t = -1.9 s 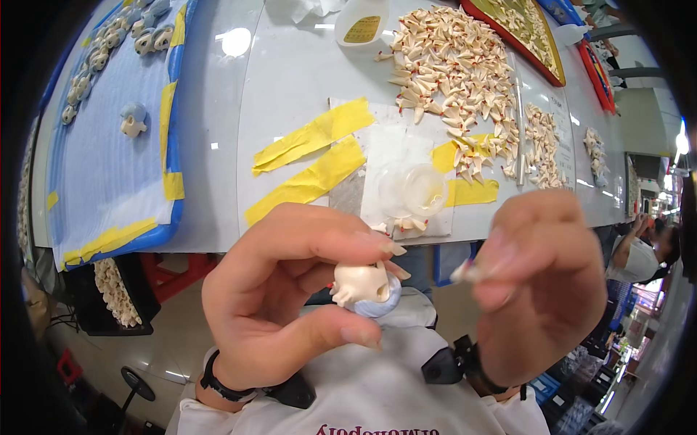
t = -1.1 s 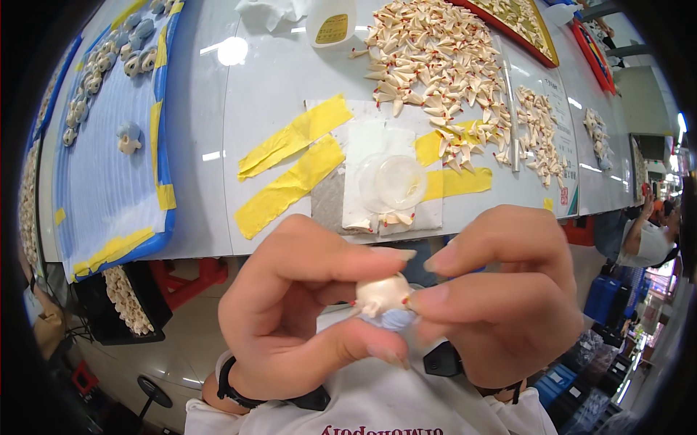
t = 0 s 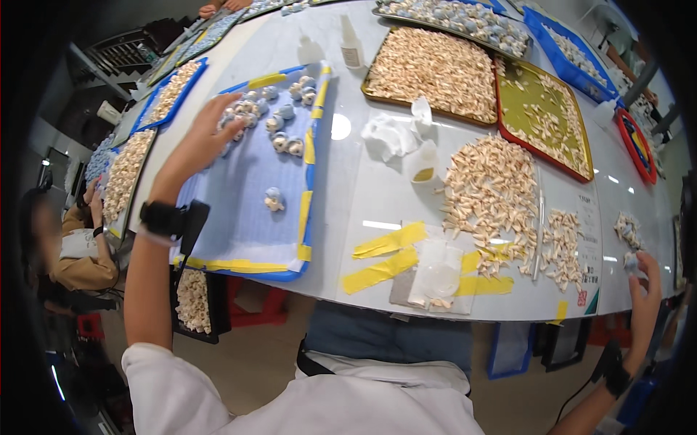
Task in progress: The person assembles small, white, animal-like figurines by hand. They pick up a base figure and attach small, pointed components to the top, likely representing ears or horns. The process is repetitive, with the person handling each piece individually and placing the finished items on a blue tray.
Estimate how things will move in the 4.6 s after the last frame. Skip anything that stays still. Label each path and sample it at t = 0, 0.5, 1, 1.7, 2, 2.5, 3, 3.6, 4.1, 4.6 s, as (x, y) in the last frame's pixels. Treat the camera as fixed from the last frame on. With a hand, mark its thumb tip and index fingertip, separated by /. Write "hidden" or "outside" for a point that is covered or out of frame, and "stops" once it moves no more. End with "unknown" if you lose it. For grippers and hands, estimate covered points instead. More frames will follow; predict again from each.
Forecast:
blue-haired figurine head: hidden hidden (231, 157) (399, 330) (399, 314) (385, 311) (384, 317) (382, 309) (388, 306) (398, 321)
pointed ear piece with red tip: hidden hidden hidden (576, 297) (565, 294) (532, 284) (527, 278) (512, 287) (471, 280) (460, 279)
left hand: (242, 123)/(242, 99) (236, 166)/(239, 148) (227, 165)/(231, 150) (398, 354)/(407, 317) (399, 336)/(407, 297) (389, 334)/(389, 300) (386, 347)/(384, 313) (393, 338)/(380, 295) (397, 333)/(393, 293) (401, 344)/(402, 308)
right hand: (638, 283)/(644, 260) (622, 295)/(625, 280) (571, 244)/(571, 229) (584, 297)/(587, 287) (549, 312)/(556, 300) (523, 297)/(541, 279) (531, 283)/(533, 269) (511, 289)/(529, 276) (488, 283)/(495, 254) (481, 281)/(480, 264)

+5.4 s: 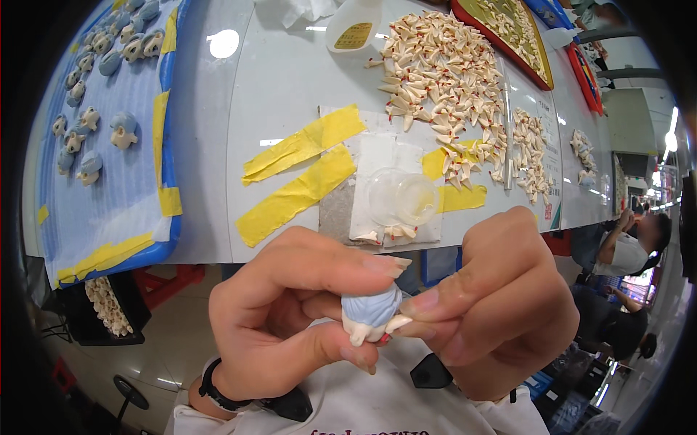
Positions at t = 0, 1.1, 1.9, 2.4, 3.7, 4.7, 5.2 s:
blue-haired figurine head: (370, 311) (331, 265) (345, 312) (323, 295) (364, 324) (513, 283) (590, 178)
blue-haired figurine head: (89, 167) (89, 167) (89, 167) (89, 167) (89, 167) (89, 167) (76, 171)
pointed ear piece with red tip: (396, 324) (326, 293) (315, 297) (297, 296) (332, 323) (474, 301) hidden
pointed ear piece with red tip: hidden (492, 137) (519, 150) (538, 167) (391, 323) hidden hidden
left hand: (387, 361)/(363, 275) (362, 353)/(292, 229) (375, 365)/(314, 251) (374, 368)/(325, 263) (386, 366)/(351, 286) (205, 315)/(153, 271) (116, 187)/(121, 150)
right hand: (380, 318)/(457, 341) (512, 141)/(515, 128) (535, 150)/(536, 134) (540, 173)/(548, 162) (420, 304)/(409, 320) (497, 353)/(523, 217) (591, 188)/(593, 177)

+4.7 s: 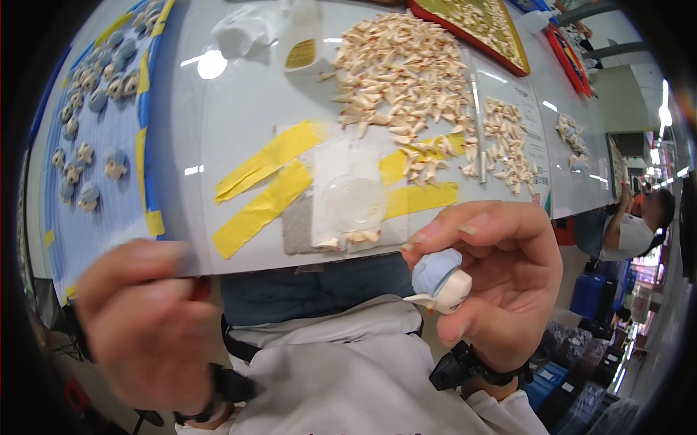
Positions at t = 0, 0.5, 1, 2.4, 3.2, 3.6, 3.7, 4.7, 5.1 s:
blue-haired figurine head: (441, 281) (581, 162) (591, 161) hidden hidden hidden hidden hidden hidden
blue-haired figurine head: (88, 196) (79, 199) (74, 201) (269, 289) (242, 292) (255, 303) (281, 320) (243, 281) (261, 295)
pointed ear piece with red tip: hidden hidden (532, 164) (543, 182) (388, 200) (359, 343) (356, 334) (268, 302) (284, 309)
pointed ear piece with red tip: hidden hidden hidden hidden hidden hidden hidden (442, 146) (486, 139)
left hand: (184, 315)/(140, 277) (115, 212)/(117, 179) (76, 215)/(70, 178) (332, 335)/(298, 257) (320, 347)/(291, 269) (342, 365)/(309, 278) (343, 359)/(319, 292) (309, 349)/(252, 262) (320, 347)/(271, 272)
right hand: (447, 354)/(476, 211) (583, 172)/(585, 161) (540, 175)/(541, 163) (544, 192)/(553, 172) (408, 205)/(408, 177) (369, 335)/(397, 309) (360, 331)/(379, 320) (465, 153)/(463, 143) (498, 145)/(499, 136)

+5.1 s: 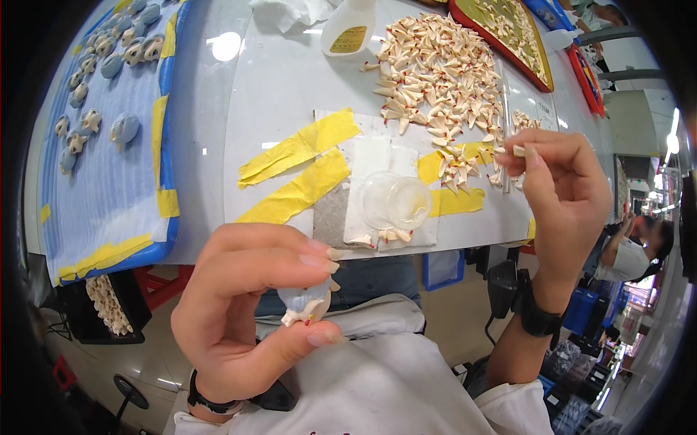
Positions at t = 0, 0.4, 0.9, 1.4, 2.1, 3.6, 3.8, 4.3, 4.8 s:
blue-haired figurine head: (305, 298) (301, 304) (321, 305) (334, 307) (357, 328) hidden hidden hidden hidden
blue-haired figurine head: hidden hidden hidden hidden hidden hidden hidden (74, 199) (306, 281)
blue-haired figurine head: hidden hidden hidden hidden hidden hidden (120, 83) (124, 104) (124, 104)
pointed ear piece with red tip: (313, 310) (309, 316) (304, 307) (312, 293) hidden hidden hidden hidden hidden
pointed ear piece with red tip: (517, 150) (541, 199) (484, 189) (420, 203) (376, 330) hidden hidden hidden hidden
left hand: (348, 351)/(301, 269) (341, 351)/(294, 271) (345, 341)/(320, 294) (371, 353)/(334, 274) (372, 370)/(341, 293) (117, 110)/(153, 35) (113, 115)/(133, 63) (67, 214)/(72, 186) (319, 312)/(298, 241)
right hand: (527, 158)/(530, 149) (537, 208)/(547, 184) (487, 196)/(507, 180) (453, 207)/(456, 198) (384, 312)/(388, 331) (545, 153)/(548, 146) (562, 155)/(566, 153) (587, 201)/(588, 190) (489, 206)/(501, 185)

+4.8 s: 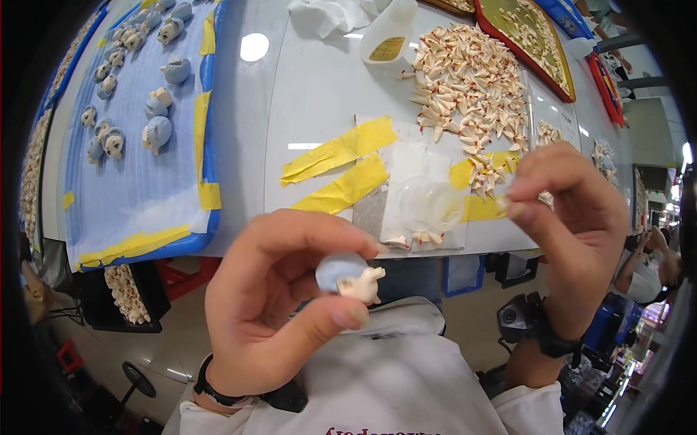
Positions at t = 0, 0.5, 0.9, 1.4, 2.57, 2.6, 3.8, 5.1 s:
blue-haired figurine head: (348, 277) (353, 279) (393, 305) (431, 311) (381, 291) (381, 289) (353, 297) (387, 316)
pointed ear piece with red tip: (504, 203) (452, 211) (538, 283) (477, 351) (399, 308) (398, 305) (330, 294) hidden
pointed ear piece with red tip: hidden hidden hidden hidden (502, 162) (504, 166) (472, 198) (422, 319)
left hand: (362, 306)/(339, 239) (362, 311)/(347, 239) (413, 359)/(389, 263) (447, 362)/(430, 274) (416, 365)/(359, 250) (423, 367)/(362, 248) (381, 338)/(349, 278) (408, 344)/(379, 290)
right hand: (515, 213)/(527, 193) (476, 215)/(488, 196) (537, 300)/(559, 271) (464, 371)/(502, 334) (523, 172)/(522, 159) (521, 172)/(520, 158) (488, 206)/(495, 194) (426, 358)/(460, 297)

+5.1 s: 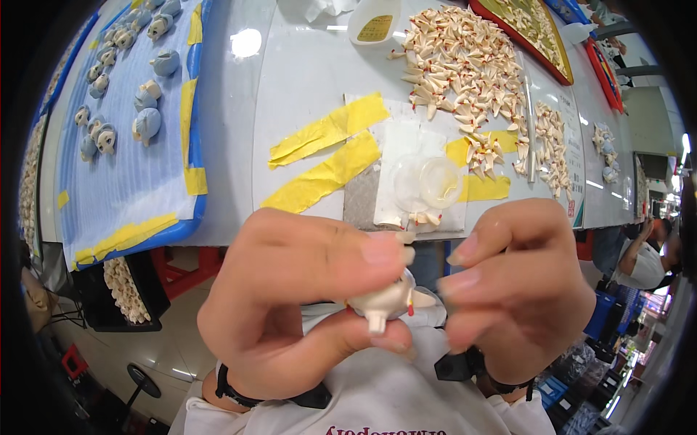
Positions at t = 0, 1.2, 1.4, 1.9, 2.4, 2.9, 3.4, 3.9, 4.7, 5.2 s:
blue-haired figurine head: (381, 298) (441, 290) (440, 298) (441, 299) (612, 171) hidden hidden hidden hidden hidden
blue-haired figurine head: (146, 124) (146, 124) (146, 124) (146, 124) (146, 124) (146, 124) (127, 129) (117, 174) (360, 305) (356, 293)
pointed ear piece with red tip: hidden hidden hidden hidden hidden hidden (576, 147) (590, 265) (558, 251) (545, 200)
left hand: (405, 329)/(371, 267) (398, 323)/(360, 293) (435, 313)/(394, 290) (420, 291)/(384, 284) (71, 183)/(93, 176) (121, 122)/(131, 114) (129, 157)/(131, 121) (106, 201)/(105, 159) (399, 369)/(348, 288) (395, 330)/(345, 238)
right hand: (426, 344)/(462, 276) (446, 358)/(452, 255) (442, 360)/(447, 261) (448, 357)/(455, 257) (616, 178)/(621, 167) (577, 131)/(574, 147) (585, 145)/(585, 143) (612, 269)/(583, 252) (585, 255)/(561, 226) (546, 206)/(566, 186)

